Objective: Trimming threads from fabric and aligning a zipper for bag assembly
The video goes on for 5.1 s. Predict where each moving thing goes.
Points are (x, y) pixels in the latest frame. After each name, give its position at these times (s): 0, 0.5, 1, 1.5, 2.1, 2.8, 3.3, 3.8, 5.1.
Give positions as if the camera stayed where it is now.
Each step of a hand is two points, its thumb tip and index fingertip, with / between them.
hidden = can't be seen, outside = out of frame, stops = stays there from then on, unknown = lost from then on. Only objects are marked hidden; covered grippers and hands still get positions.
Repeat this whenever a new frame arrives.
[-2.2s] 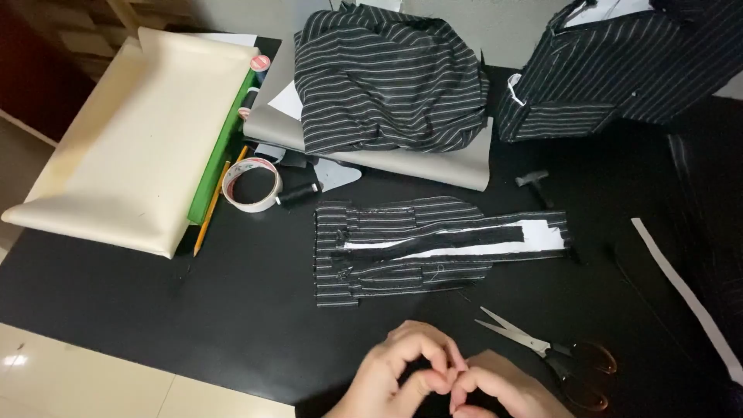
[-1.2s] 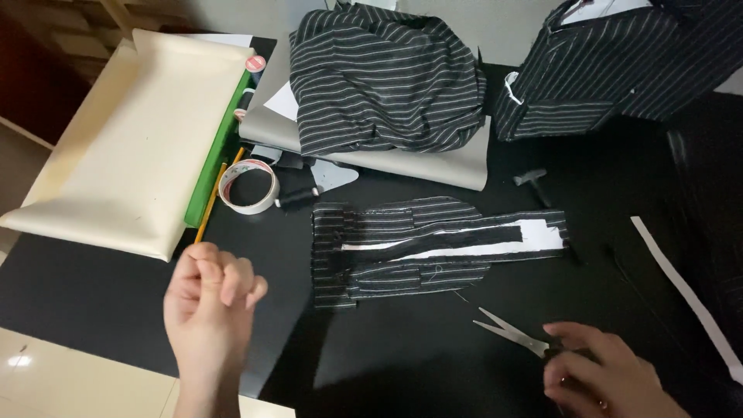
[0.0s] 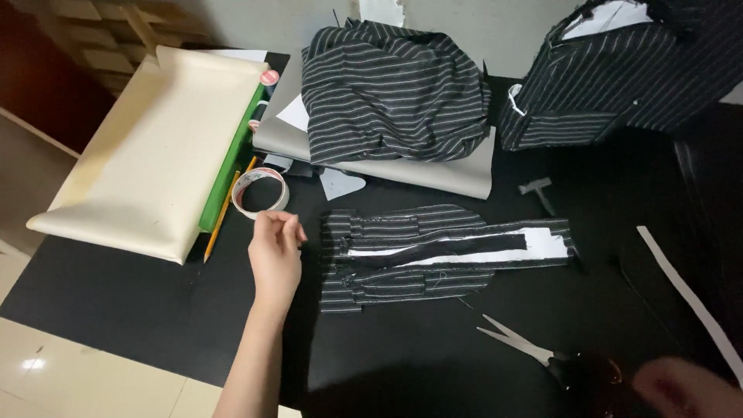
scissors with amber handles: (548, 358) (548, 358) (553, 359) (509, 370) (339, 329) (383, 353) (460, 357) (457, 359) (451, 354)
spool of black thread: (294, 244) (287, 267) (279, 270) (273, 277) (271, 279) (236, 235) (251, 198) stops
left hand: (290, 218)/(293, 225) (287, 233)/(281, 219) (285, 280)/(288, 262) (278, 279)/(281, 268) (270, 281)/(283, 272) (251, 239)/(240, 222) (258, 196)/(257, 182) (309, 287)/(309, 280) (244, 256)/(247, 260)
right hand: (649, 410)/(631, 379) (616, 325)/(614, 313) (595, 408)/(600, 373) (549, 407)/(541, 381) (351, 334)/(359, 375) (387, 387)/(400, 388) (493, 392)/(495, 342) (492, 393)/(487, 337) (512, 307)/(514, 288)

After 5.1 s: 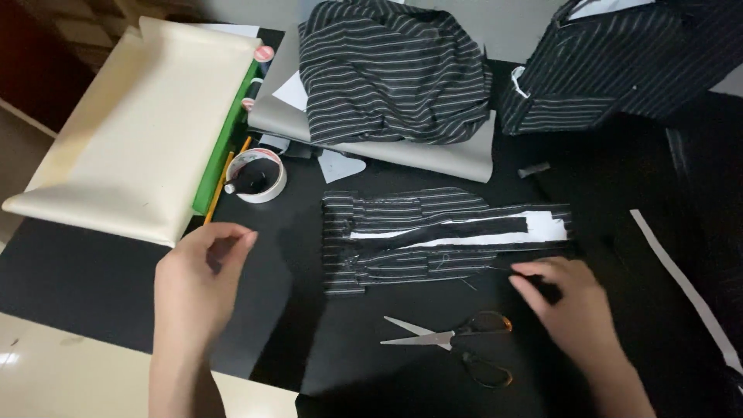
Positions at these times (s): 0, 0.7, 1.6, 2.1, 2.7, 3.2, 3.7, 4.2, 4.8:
sewing needle with black thread: (469, 284) (484, 276) (538, 248) (584, 197) outside hidden hidden hidden hidden
left hand: (248, 238)/(250, 242) (214, 245)/(214, 250) (145, 250)/(143, 252) (32, 260)/(37, 259) (8, 228)/(5, 233) (333, 210)/(335, 210) (693, 175)/(664, 172) unknown
right hand: (515, 289)/(517, 270) (495, 277)/(498, 276) (563, 262)/(550, 252) (607, 205)/(598, 198) outside outside outside unknown

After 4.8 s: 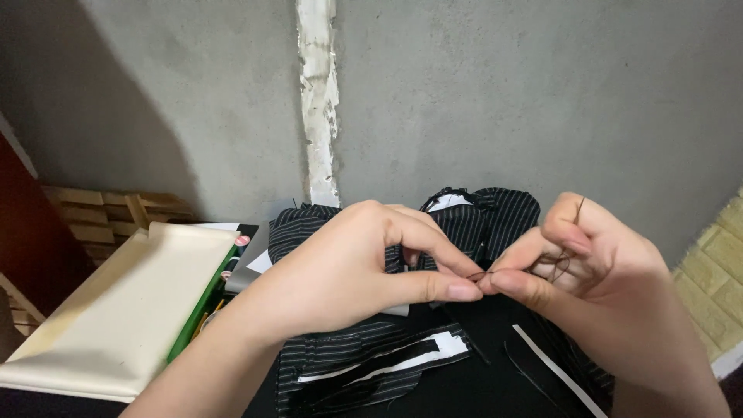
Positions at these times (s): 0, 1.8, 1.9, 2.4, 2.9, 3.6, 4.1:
sewing needle with black thread: (579, 209) hidden hidden (501, 403) (501, 407) (501, 413) hidden
left hand: (471, 295)/(483, 286) (438, 410)/outside (440, 408)/outside outside outside outside outside/(406, 412)
right hand: (501, 277)/(562, 267) outside outside outside outside outside outside

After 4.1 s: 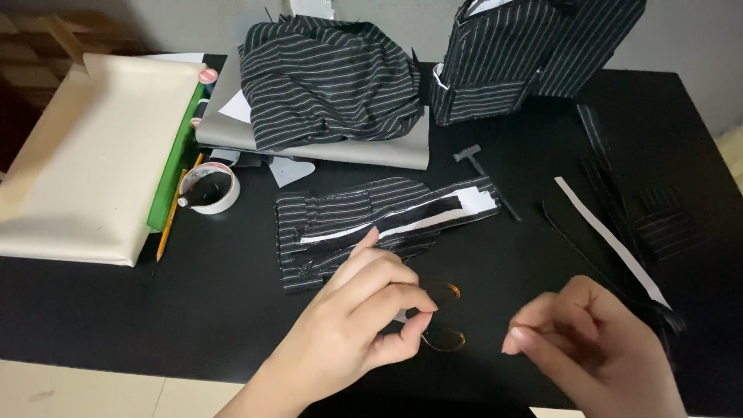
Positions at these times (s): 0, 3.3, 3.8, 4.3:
pinstriped zipper panel with white lining: (397, 223) (403, 218) (390, 241) (414, 253)
left hand: (433, 314)/(430, 308) (379, 237)/(386, 214) (409, 189)/(403, 207) (424, 231)/(447, 223)

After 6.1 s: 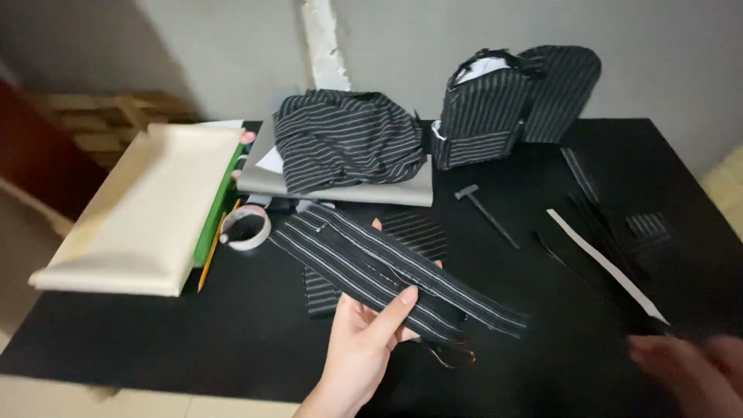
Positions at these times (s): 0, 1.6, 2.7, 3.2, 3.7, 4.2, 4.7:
pinstriped zipper panel with white lining: (392, 276) (440, 266) (410, 228) (412, 235) (450, 230) (400, 226) (414, 236)
left hand: (407, 290)/(383, 240) (446, 256)/(443, 254) (424, 227)/(415, 221) (421, 233)/(420, 240) (423, 235)/(416, 200) (395, 222)/(393, 207) (416, 227)/(426, 213)
right hand: (665, 340)/(639, 339) (470, 284)/(508, 279) unknown

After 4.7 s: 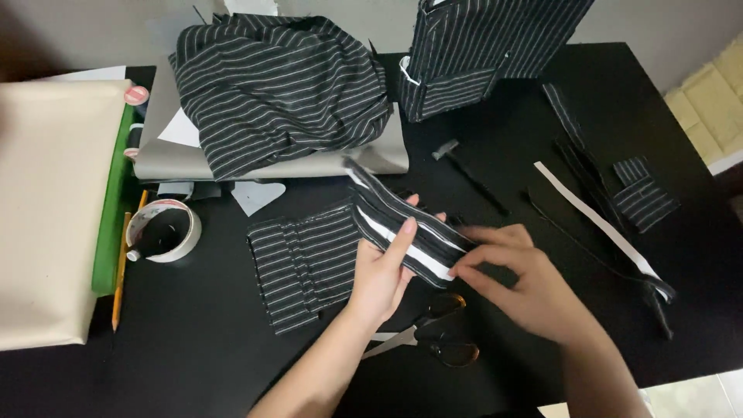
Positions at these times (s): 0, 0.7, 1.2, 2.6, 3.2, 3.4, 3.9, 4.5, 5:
pinstriped zipper panel with white lining: (406, 232) (439, 243) (435, 239) (438, 237) (449, 241) (451, 241) (448, 245) (445, 248) (443, 249)
sewing needle with black thread: hidden hidden (483, 233) (446, 239) (463, 225) (461, 229) (458, 235) (458, 237) (477, 229)
left hand: (411, 225)/(416, 198) (416, 230)/(414, 234) (417, 229)/(410, 232) (428, 234)/(413, 221) (437, 245)/(426, 231) (440, 240)/(431, 234) (432, 239)/(424, 231) (436, 241)/(425, 225) (430, 241)/(425, 235)
right hand: (464, 279)/(453, 272) (506, 260)/(498, 271) (499, 240)/(489, 235) (455, 255)/(453, 259) (468, 230)/(470, 231) (469, 231)/(470, 231) (467, 241)/(468, 239) (466, 243)/(469, 241) (487, 241)/(490, 237)

